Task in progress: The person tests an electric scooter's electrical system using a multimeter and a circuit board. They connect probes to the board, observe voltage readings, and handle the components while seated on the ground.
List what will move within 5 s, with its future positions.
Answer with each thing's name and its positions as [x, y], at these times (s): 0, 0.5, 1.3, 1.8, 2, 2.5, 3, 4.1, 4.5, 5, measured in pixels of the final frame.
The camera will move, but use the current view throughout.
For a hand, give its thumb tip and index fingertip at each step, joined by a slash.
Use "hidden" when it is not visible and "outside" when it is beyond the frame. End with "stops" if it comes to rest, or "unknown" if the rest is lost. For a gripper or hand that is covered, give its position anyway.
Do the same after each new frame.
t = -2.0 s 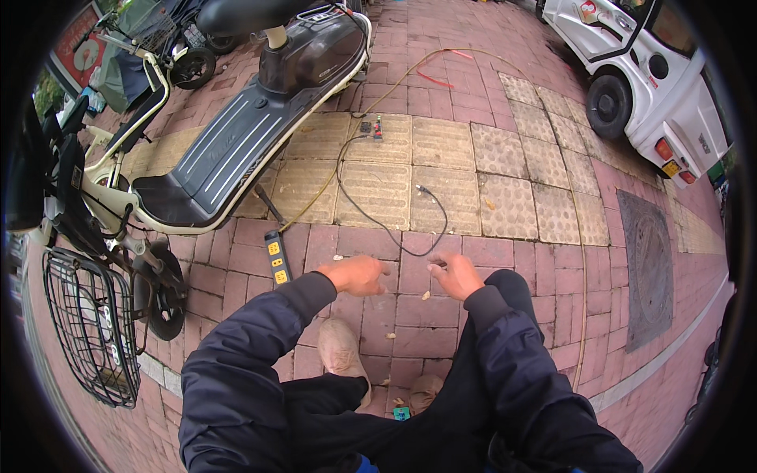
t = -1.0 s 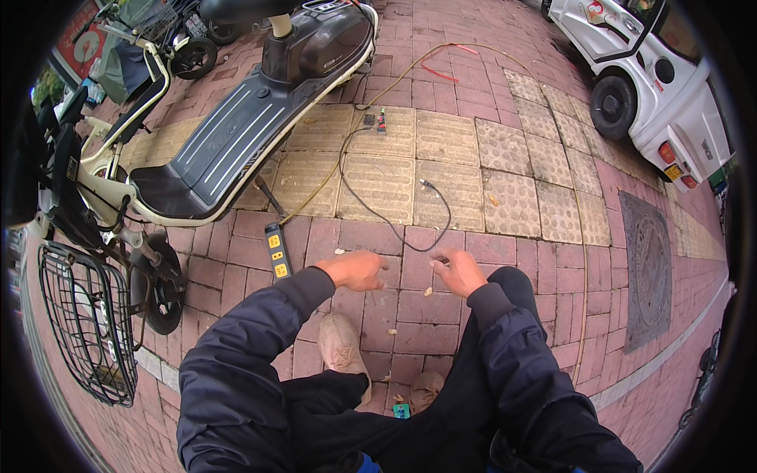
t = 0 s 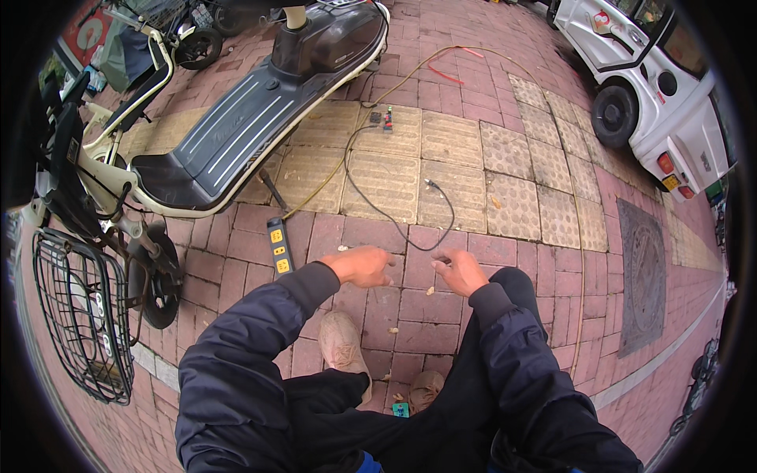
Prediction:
left hand: [388, 283]/[389, 264] [381, 293]/[388, 265] [332, 346]/[343, 312] [370, 360]/[372, 328] [271, 455]/[239, 413] unknown
right hand: [435, 264]/[436, 257] [423, 255]/[425, 249] [248, 329]/[281, 303] [290, 359]/[321, 342] [270, 430]/[295, 386] [508, 423]/[513, 391] [294, 432]/[284, 407] unknown

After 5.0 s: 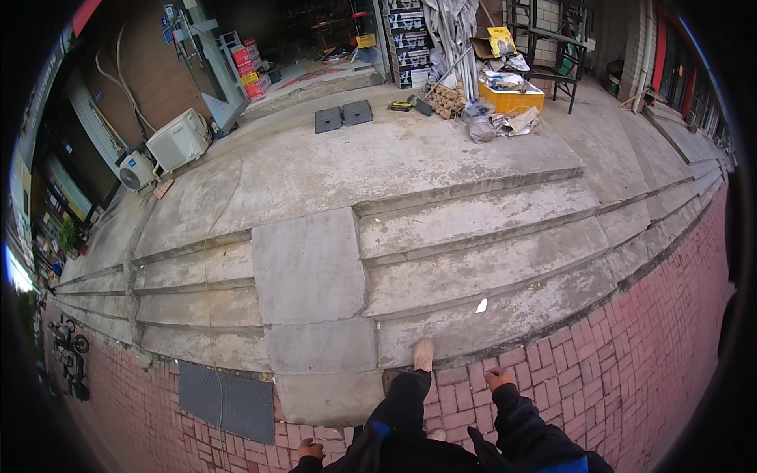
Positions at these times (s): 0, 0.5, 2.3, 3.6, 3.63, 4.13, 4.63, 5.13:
left hand: [321, 445]/[312, 439] [344, 238]/[337, 230] [278, 123]/[276, 130] [255, 57]/[255, 61] [256, 55]/[255, 59] [265, 51]/[266, 54] [266, 50]/[267, 52] [261, 48]/[260, 52]
right hand: [486, 376]/[490, 375] [529, 315]/[530, 318] [364, 77]/[367, 80] [334, 36]/[335, 35] [335, 36]/[336, 35] [323, 32]/[323, 34] [329, 26]/[330, 28] [333, 23]/[335, 26]

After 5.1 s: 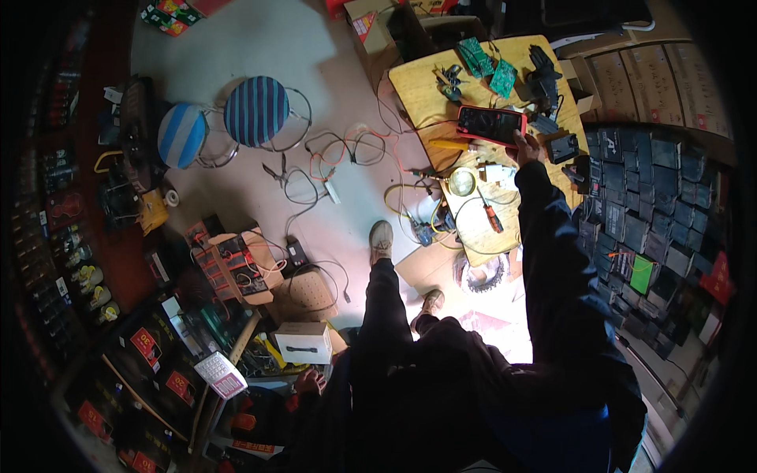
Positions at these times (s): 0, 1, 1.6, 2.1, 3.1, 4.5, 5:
red digital multimeter: [491, 125] hidden outside outside [579, 438] outside outside
red test probe with lead: hidden hidden hidden [471, 413] [433, 460] [420, 457] [415, 470]
black test probe with lead: hidden hidden hidden [474, 413] [435, 458] [421, 457] [416, 470]
left hand: [313, 369]/[311, 365] [167, 453]/[123, 392] outside/[496, 470] outside [583, 422]/[584, 411] outside/[484, 470] outside

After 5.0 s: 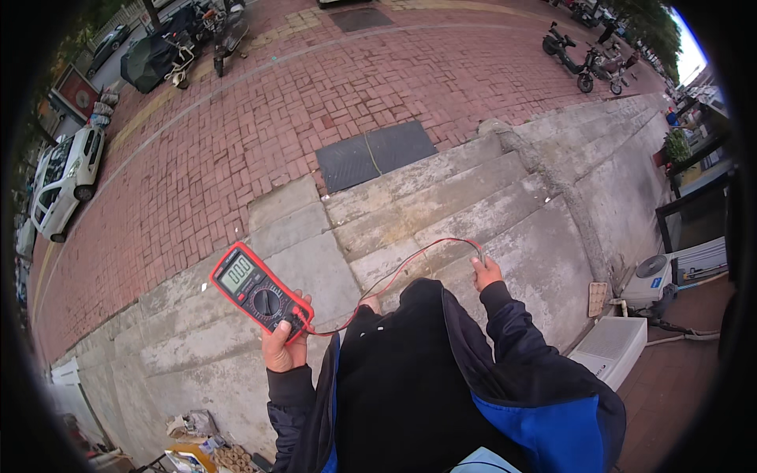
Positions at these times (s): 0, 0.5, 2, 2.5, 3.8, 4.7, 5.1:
red digital multimeter: [261, 293] [306, 163] [287, 49] [277, 28] outside outside [257, 10]
red test probe with lead: [483, 257] [403, 167] [301, 51] [287, 28] outside outside [263, 9]
black test probe with lead: [480, 258] [401, 169] [300, 52] [286, 29] outside outside [263, 9]
left hand: [286, 324]/[276, 292] [320, 189]/[314, 173] [296, 59]/[292, 59] [285, 35]/[281, 36] [265, 2]/[265, 4] [260, 1]/[260, 4] [261, 11]/[261, 14]
right hand: [474, 259]/[472, 267] [392, 170]/[391, 181] [297, 54]/[294, 57] [285, 29]/[284, 33] outside/[267, 3] outside/[262, 1] [262, 9]/[264, 10]

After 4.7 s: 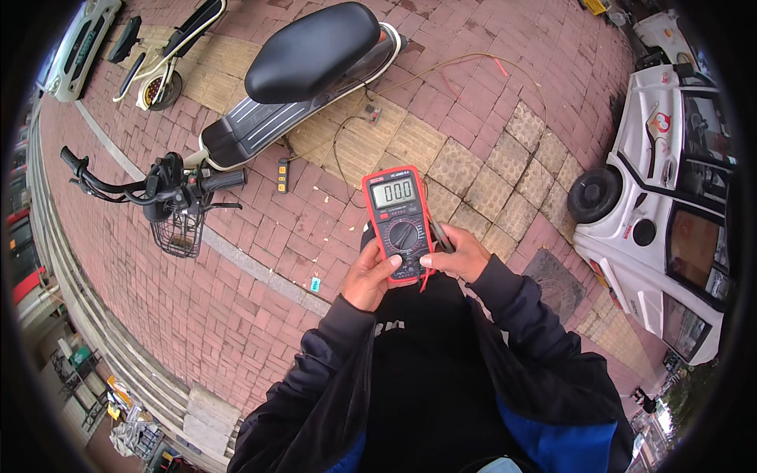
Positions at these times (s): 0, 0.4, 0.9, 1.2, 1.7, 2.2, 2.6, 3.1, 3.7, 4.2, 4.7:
red digital multimeter: [399, 225] [417, 139] [416, 109] [408, 100] [399, 102] stops
red test probe with lead: [441, 236] [446, 147] [440, 112] [448, 104] [441, 116] [445, 112] [429, 88] [421, 93] [409, 106] [408, 102] [402, 103]
black test probe with lead: [438, 238] [445, 148] [439, 113] [448, 107] [441, 119] [442, 114] [428, 89] [412, 91] [407, 112] [383, 117] [381, 116]
left hand: [398, 258]/[399, 232] [420, 162]/[418, 156] [418, 124]/[417, 119] [411, 109]/[408, 106] [399, 112]/[392, 109] [404, 107]/[403, 109] [429, 98]/[426, 89] [415, 91]/[417, 89] [403, 106]/[405, 104] [383, 117]/[387, 114] [382, 117]/[385, 114]
right hand: [423, 259]/[418, 244] [437, 159]/[441, 161] [432, 118]/[435, 119] [439, 100]/[438, 103] [433, 112]/[431, 115] [439, 96]/[435, 102] [439, 79]/[432, 84] [426, 90]/[423, 103] [411, 112]/[411, 109] [413, 106]/[411, 108] [406, 106]/[405, 106]

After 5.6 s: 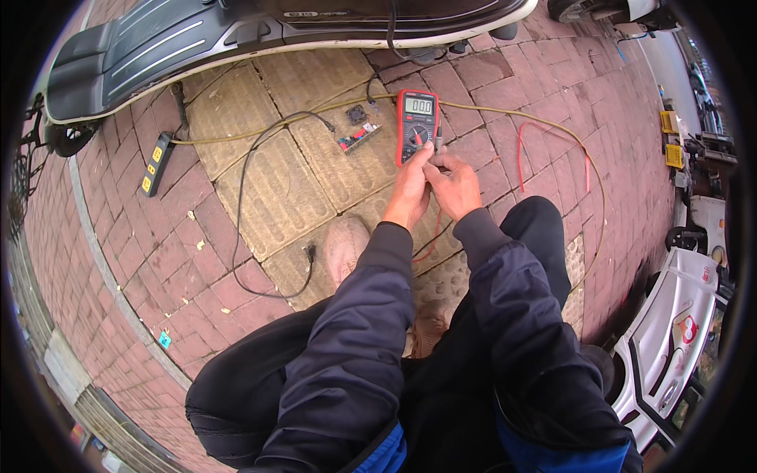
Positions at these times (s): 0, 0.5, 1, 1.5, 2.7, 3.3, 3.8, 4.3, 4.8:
red test probe with lead: [421, 149] [375, 146] [353, 139] stops
black test probe with lead: [439, 144] [506, 127] [441, 144] [418, 141] [400, 132] stops
left hand: [425, 140]/[440, 141] [382, 135]/[390, 155] [364, 137]/[370, 144] stops
right hand: [428, 165]/[431, 166] [503, 137]/[508, 134] [444, 150]/[446, 149] [421, 149]/[425, 148] [408, 137]/[408, 140] stops

